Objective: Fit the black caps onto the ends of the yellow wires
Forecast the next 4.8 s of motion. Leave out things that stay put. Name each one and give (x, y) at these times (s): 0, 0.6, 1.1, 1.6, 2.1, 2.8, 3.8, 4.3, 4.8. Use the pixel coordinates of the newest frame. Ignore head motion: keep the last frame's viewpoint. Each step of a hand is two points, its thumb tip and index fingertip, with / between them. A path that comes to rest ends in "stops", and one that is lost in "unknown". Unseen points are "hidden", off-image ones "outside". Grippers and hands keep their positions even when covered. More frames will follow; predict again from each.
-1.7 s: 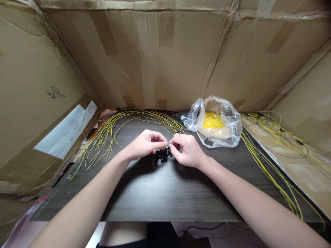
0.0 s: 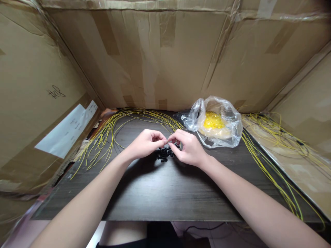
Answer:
right hand: (172, 145)/(169, 144) (171, 145)/(169, 146) (171, 145)/(170, 146) (172, 145)/(170, 147) (171, 145)/(170, 146) (172, 146)/(171, 148) (179, 144)/(180, 145) (178, 142)/(179, 144) (171, 137)/(172, 137)

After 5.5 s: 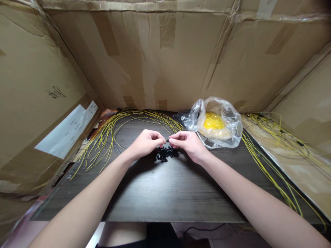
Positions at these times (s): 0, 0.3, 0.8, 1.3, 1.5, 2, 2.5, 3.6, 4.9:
small black cap: (168, 141) (167, 140) (168, 139) (167, 140) (167, 140) (167, 140) (167, 140) (168, 138) (165, 147)
left hand: (165, 142)/(166, 146) (164, 143)/(165, 146) (167, 141)/(165, 146) (166, 142)/(165, 146) (166, 142)/(165, 146) (166, 142)/(166, 146) (167, 142)/(165, 146) (166, 140)/(163, 144) (162, 146)/(160, 150)
right hand: (169, 142)/(169, 139) (167, 143)/(168, 141) (168, 142)/(168, 141) (167, 142)/(168, 141) (168, 142)/(168, 141) (168, 142)/(169, 141) (168, 142)/(168, 141) (169, 140)/(170, 138) (168, 142)/(170, 149)

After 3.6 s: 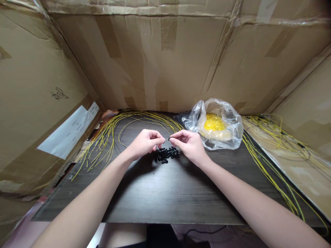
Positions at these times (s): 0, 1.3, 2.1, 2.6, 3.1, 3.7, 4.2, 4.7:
small black cap: (169, 139) (166, 148) (165, 145) (166, 146) (164, 144) stops
left hand: (167, 141)/(164, 145) (162, 147)/(161, 151) (161, 145)/(160, 149) (161, 146)/(160, 149) (161, 145)/(159, 149) stops
right hand: (170, 141)/(170, 139) (169, 142)/(171, 150) (169, 140)/(172, 149) (170, 145)/(170, 149) (170, 143)/(175, 148) (173, 145)/(171, 147) (176, 146)/(174, 148) (179, 139)/(179, 142)

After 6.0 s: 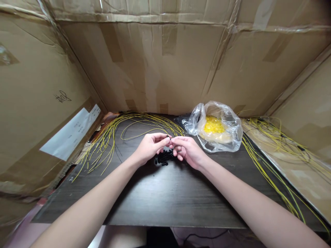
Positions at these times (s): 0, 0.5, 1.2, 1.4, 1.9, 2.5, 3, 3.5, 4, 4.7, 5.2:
yellow wire: (123, 132) (124, 133) (133, 110) (133, 112) (144, 122) (146, 122) (151, 118) (165, 129) (165, 132) (168, 157) (174, 162)
small black cap: (169, 137) (167, 138) (160, 134) (161, 135) (167, 139) (167, 138) (159, 132) (168, 141) (167, 139) (163, 136) (168, 140)
left hand: (171, 140)/(171, 141) (169, 137)/(169, 139) (162, 133)/(163, 134) (163, 136)/(164, 137) (168, 142)/(171, 142) (168, 141)/(168, 141) (162, 133)/(161, 133) (169, 144)/(170, 144) (169, 140)/(168, 142) (166, 137)/(165, 138) (170, 142)/(169, 143)
right hand: (172, 141)/(170, 144) (168, 147)/(169, 151) (170, 168)/(173, 171) (167, 155)/(171, 161) (169, 146)/(172, 148) (170, 149)/(173, 150) (168, 161)/(172, 162) (166, 147)/(171, 151) (170, 149)/(171, 151) (168, 150)/(169, 153) (169, 149)/(173, 150)

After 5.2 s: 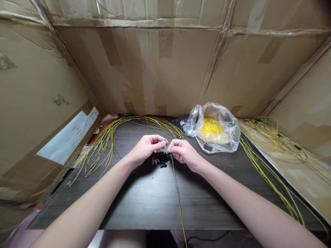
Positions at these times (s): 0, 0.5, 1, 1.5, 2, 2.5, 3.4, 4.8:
yellow wire: (173, 164) (175, 178) (180, 178) (181, 182) (185, 191) (195, 193) (200, 195) (199, 200)
small black cap: (167, 142) (160, 137) (166, 142) (163, 140) (158, 135) (166, 142) (161, 138) (165, 141)
left hand: (168, 143)/(168, 145) (163, 138)/(163, 138) (168, 144)/(168, 143) (166, 140)/(165, 140) (161, 136)/(161, 136) (168, 144)/(168, 143) (163, 139)/(163, 138) (166, 144)/(167, 142)
right hand: (168, 151)/(172, 152) (168, 163)/(174, 164) (167, 147)/(168, 150) (169, 153)/(172, 155) (169, 158)/(173, 161) (167, 150)/(171, 153) stops

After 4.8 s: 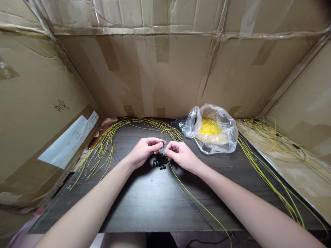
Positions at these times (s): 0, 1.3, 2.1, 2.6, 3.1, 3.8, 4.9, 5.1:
yellow wire: (198, 201) (198, 204) (198, 208) (197, 209) (191, 210) (192, 212) (185, 209) (184, 209)
small black cap: (163, 143) (159, 141) (158, 139) (158, 138) (161, 141) (160, 141) (166, 144) (165, 144)
left hand: (165, 146)/(166, 144) (161, 143)/(162, 142) (160, 140)/(161, 140) (160, 140)/(161, 139) (162, 143)/(163, 143) (162, 142)/(162, 141) (167, 148)/(169, 142) (167, 148)/(169, 142)
right hand: (165, 153)/(168, 155) (169, 157)/(171, 160) (168, 163)/(170, 165) (166, 162)/(169, 164) (164, 154)/(166, 157) (167, 158)/(168, 161) (170, 145)/(169, 147) (170, 146)/(169, 149)

